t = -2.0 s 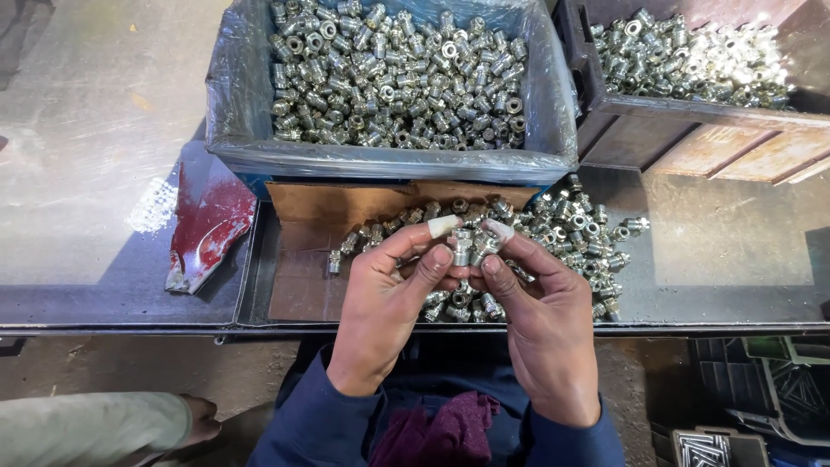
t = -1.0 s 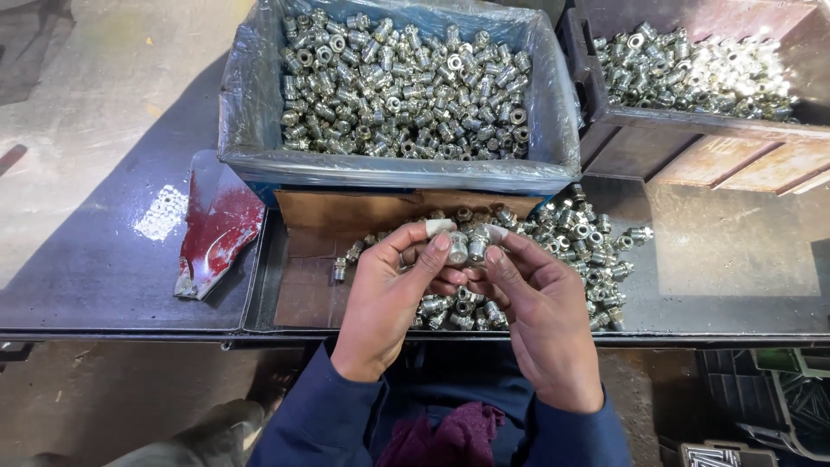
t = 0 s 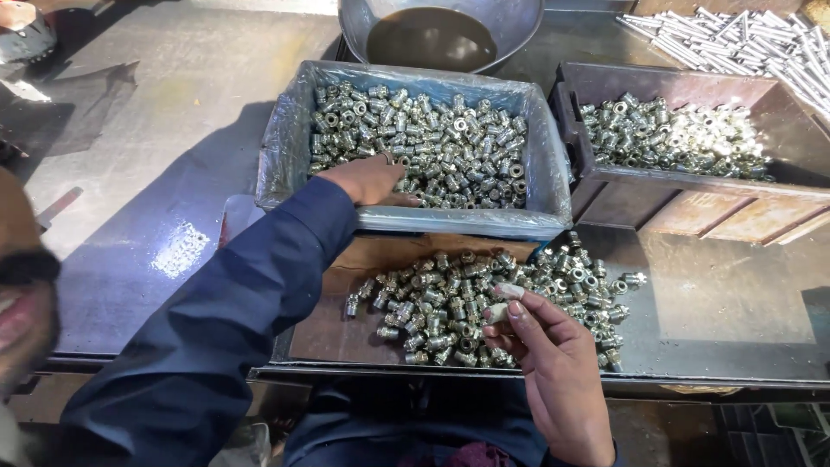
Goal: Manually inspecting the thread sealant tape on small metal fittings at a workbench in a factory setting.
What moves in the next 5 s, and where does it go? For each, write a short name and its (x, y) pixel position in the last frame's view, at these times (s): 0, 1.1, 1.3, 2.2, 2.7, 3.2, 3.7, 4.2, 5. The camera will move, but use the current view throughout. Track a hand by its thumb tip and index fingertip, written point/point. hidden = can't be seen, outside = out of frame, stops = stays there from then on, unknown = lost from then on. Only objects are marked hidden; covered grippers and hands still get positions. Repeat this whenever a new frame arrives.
small threaded metal fitting: hidden (393, 152) (424, 211) (490, 288) (485, 292) (477, 294) (479, 283) (490, 284) (490, 289)
left hand: (400, 194)/(400, 183) (421, 174)/(415, 163) (460, 221)/(442, 204) (460, 282)/(476, 298) (479, 313)/(462, 281) (460, 299)/(462, 273) (463, 296)/(458, 270) (456, 284)/(463, 269) (462, 296)/(466, 268)
right hand: (516, 308)/(502, 289) (499, 287)/(488, 266) (456, 281)/(459, 237) (470, 297)/(484, 260) (477, 309)/(484, 272) (486, 305)/(485, 281) (477, 310)/(491, 270) (481, 302)/(494, 261) (487, 308)/(498, 276)

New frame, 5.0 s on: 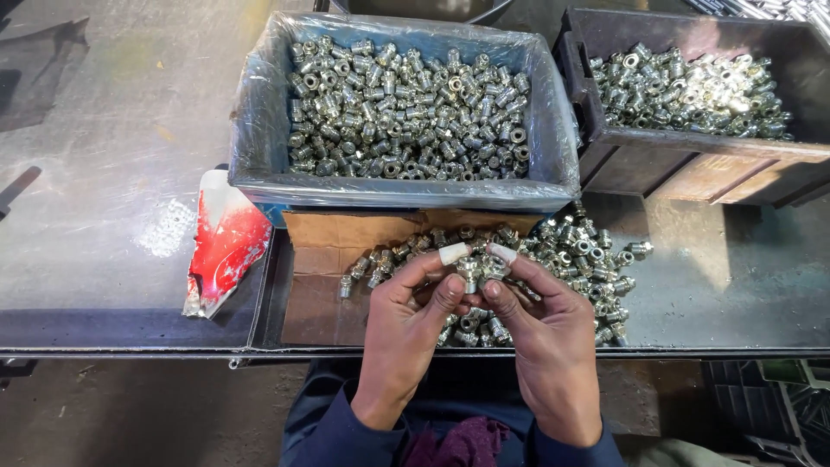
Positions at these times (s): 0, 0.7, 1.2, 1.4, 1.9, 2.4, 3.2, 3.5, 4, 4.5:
small threaded metal fitting: hidden hidden hidden hidden hidden (376, 110) (484, 260) (498, 271) (469, 270) (512, 245)
left hand: (462, 282)/(465, 248) (465, 274)/(469, 238) (445, 203)/(445, 180) (431, 154)/(411, 143) (396, 159)/(413, 140) (412, 127)/(392, 130) (449, 275)/(453, 234) (449, 263)/(448, 253) (447, 241)/(464, 262) (485, 277)/(485, 242)
right hand: (490, 291)/(500, 255) (489, 286)/(499, 247) (516, 269)/(510, 242) (514, 279)/(504, 253) (508, 286)/(494, 267) (493, 272)/(477, 255) (479, 277)/(477, 246) (480, 281)/(502, 273) (458, 289)/(475, 269) (496, 268)/(523, 256)

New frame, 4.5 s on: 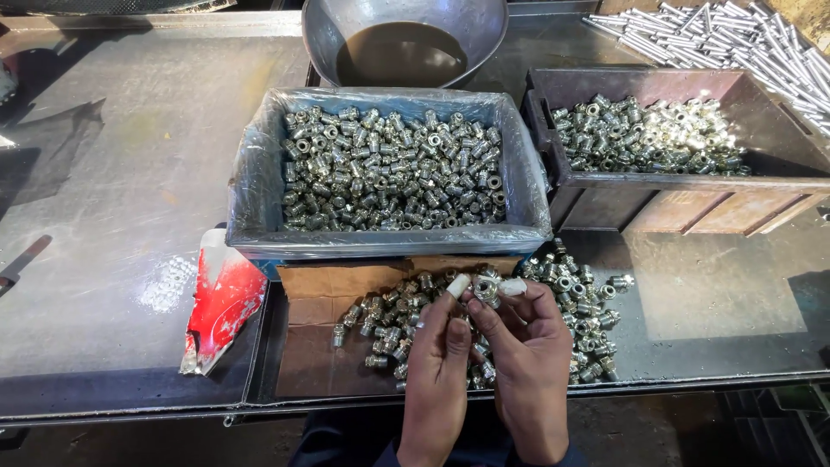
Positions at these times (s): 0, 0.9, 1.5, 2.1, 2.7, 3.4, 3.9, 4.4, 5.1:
small threaded metal fitting: (486, 288) (477, 319) (468, 305) (468, 307) (471, 310) (470, 306) (468, 307) (465, 309) hidden
left hand: (461, 320)/(462, 285) (452, 331)/(451, 300) (450, 325)/(444, 307) (437, 318)/(442, 291) (443, 321)/(449, 292) (451, 330)/(453, 294) (441, 319)/(444, 288) (436, 312)/(443, 286) (404, 203)/(394, 176)
right hand: (472, 311)/(497, 297) (458, 333)/(466, 297) (459, 327)/(465, 287) (469, 326)/(478, 289) (477, 327)/(477, 290) (470, 331)/(476, 295) (478, 321)/(477, 288) (473, 325)/(472, 289) (478, 212)/(477, 201)

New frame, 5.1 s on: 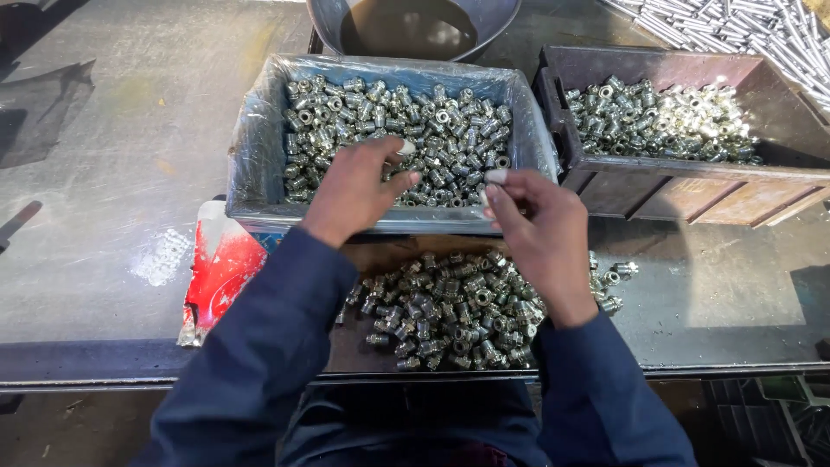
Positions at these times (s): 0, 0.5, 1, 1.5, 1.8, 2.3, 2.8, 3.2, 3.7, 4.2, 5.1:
small threaded metal fitting: hidden hidden hidden (359, 137) (360, 156) (453, 208) (457, 269) (457, 287) (454, 285) (441, 297) (447, 297)
small threaded metal fitting: hidden hidden hidden hidden (455, 191) (479, 239) (485, 264) (482, 285) (481, 285) (456, 284) (467, 296)
left hand: (415, 179)/(405, 151) (415, 221)/(417, 181) (422, 211)/(407, 197) (358, 118)/(374, 115) (360, 130)/(376, 128) (478, 200)/(476, 189) (470, 283)/(460, 256) (460, 301)/(457, 267) (451, 296)/(450, 269) (450, 298)/(457, 263) (470, 312)/(452, 266)
right hand: (494, 191)/(493, 180) (442, 206)/(431, 185) (439, 204)/(436, 208) (445, 207)/(434, 204) (465, 190)/(450, 185) (476, 245)/(469, 215) (473, 278)/(479, 253) (469, 305)/(481, 265) (475, 308)/(469, 269) (460, 294)/(465, 264) (471, 315)/(478, 283)

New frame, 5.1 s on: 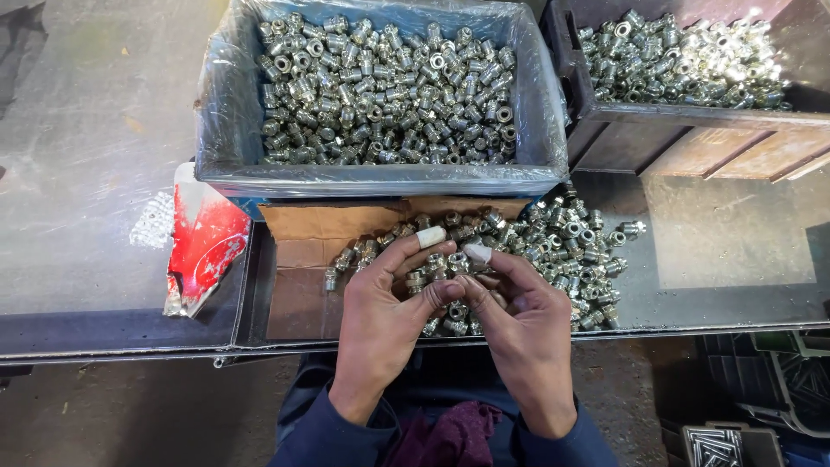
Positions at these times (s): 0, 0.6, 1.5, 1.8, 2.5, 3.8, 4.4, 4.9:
small threaded metal fitting: (458, 263) (468, 263) (470, 263) (475, 267) (470, 271) (476, 260) (472, 264) (464, 267)
left hand: (460, 283)/(441, 232) (463, 286)/(449, 235) (441, 283)/(446, 242) (437, 279)/(447, 243) (434, 280)/(447, 254) (423, 169)/(442, 122) (352, 165)/(340, 91) (354, 161)/(342, 120)
right hand: (463, 285)/(470, 249) (464, 285)/(470, 248) (467, 286)/(473, 247) (467, 291)/(473, 249) (472, 289)/(476, 246) (465, 280)/(472, 246) (486, 275)/(467, 236) (475, 276)/(460, 240)

